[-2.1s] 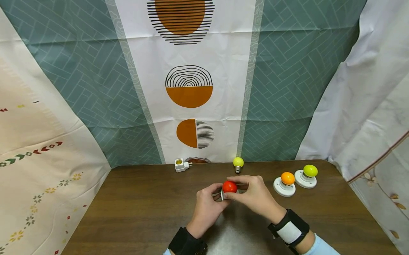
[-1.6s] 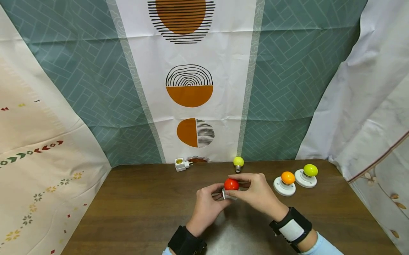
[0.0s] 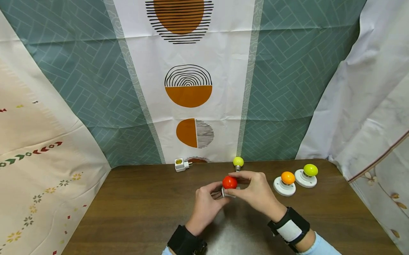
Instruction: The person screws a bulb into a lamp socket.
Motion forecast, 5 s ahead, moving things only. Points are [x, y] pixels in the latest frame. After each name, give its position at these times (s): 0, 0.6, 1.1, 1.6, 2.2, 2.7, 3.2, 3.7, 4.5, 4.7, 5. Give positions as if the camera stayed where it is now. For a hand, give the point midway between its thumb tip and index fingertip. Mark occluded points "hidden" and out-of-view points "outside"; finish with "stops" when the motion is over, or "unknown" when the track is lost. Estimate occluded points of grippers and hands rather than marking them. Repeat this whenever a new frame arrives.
red bulb: [229, 183] [225, 180] [226, 182] [227, 184] [234, 177] [252, 183] [271, 190] [291, 196] [315, 193] [317, 192] [318, 192]
white plug-in lamp socket: [226, 193] [228, 190] [227, 191] [227, 193] [233, 187] [250, 193] [266, 199] [285, 205] [308, 203] [310, 203] [311, 203]
left hand: [228, 191] [226, 188] [225, 188] [226, 190] [217, 184] [210, 184] stops
right hand: [226, 184] [228, 185] [226, 191] [226, 191] [233, 186] [252, 191] [270, 197] [287, 203] [312, 197] [314, 197] [315, 196]

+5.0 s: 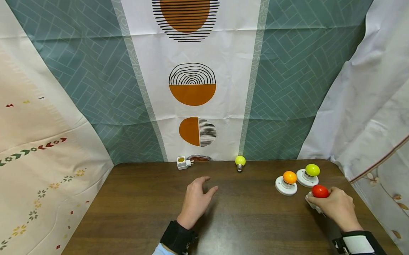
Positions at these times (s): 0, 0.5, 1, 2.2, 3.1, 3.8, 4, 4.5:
right hand: [317, 196] [318, 197] [318, 183] [254, 169] [241, 185] [241, 188] stops

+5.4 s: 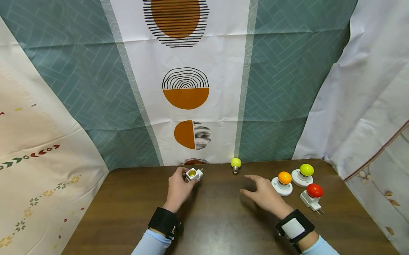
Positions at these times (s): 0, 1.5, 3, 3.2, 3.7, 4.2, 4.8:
white plug-in lamp socket: [194, 175] [207, 188] [210, 186] [211, 186] [214, 187] [217, 186] [218, 190]
yellow bulb: [236, 164] [236, 164] [242, 173] [245, 174] [246, 169] [231, 169] [220, 179]
left hand: [191, 176] [204, 189] [207, 188] [208, 187] [211, 188] [214, 187] [217, 190]
right hand: [241, 184] [231, 168] [240, 172] [242, 173] [243, 168] [228, 171] [218, 180]

